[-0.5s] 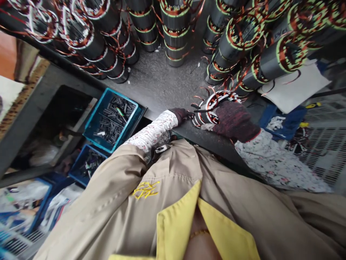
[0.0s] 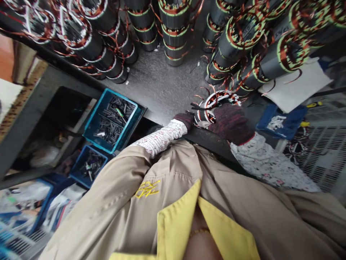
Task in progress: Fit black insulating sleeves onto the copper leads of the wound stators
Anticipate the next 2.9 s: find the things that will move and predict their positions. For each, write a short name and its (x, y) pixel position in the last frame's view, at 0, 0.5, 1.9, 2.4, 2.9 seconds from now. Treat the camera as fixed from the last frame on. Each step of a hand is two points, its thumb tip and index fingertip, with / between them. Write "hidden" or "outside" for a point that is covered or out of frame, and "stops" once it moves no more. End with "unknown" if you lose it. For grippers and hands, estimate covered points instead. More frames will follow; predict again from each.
wound stator with white binding and copper leads: (210, 110) (213, 106) (219, 109) (223, 107) (226, 109)
left hand: (194, 122)/(193, 118) (186, 107)/(187, 102) (220, 99)/(221, 89) (220, 95)/(222, 92) (220, 98)/(223, 94)
right hand: (206, 125)/(212, 117) (219, 105)/(219, 103) (237, 116)/(226, 112) (223, 117)/(223, 113) (232, 112)/(231, 109)

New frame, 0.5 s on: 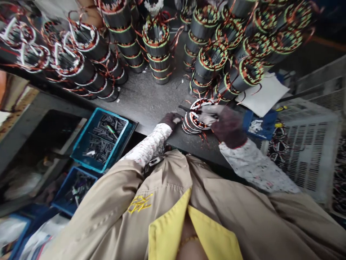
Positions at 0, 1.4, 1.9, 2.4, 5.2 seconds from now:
wound stator with white binding and copper leads: (197, 117) (203, 119) (207, 117) (209, 119) (200, 120)
left hand: (175, 119)/(176, 114) (203, 110)/(203, 102) (203, 107)/(204, 104) (203, 109)/(205, 106) (195, 114)/(196, 109)
right hand: (202, 116)/(202, 114) (219, 124)/(210, 122) (207, 126)/(207, 123) (214, 121)/(213, 119) (216, 102)/(211, 105)

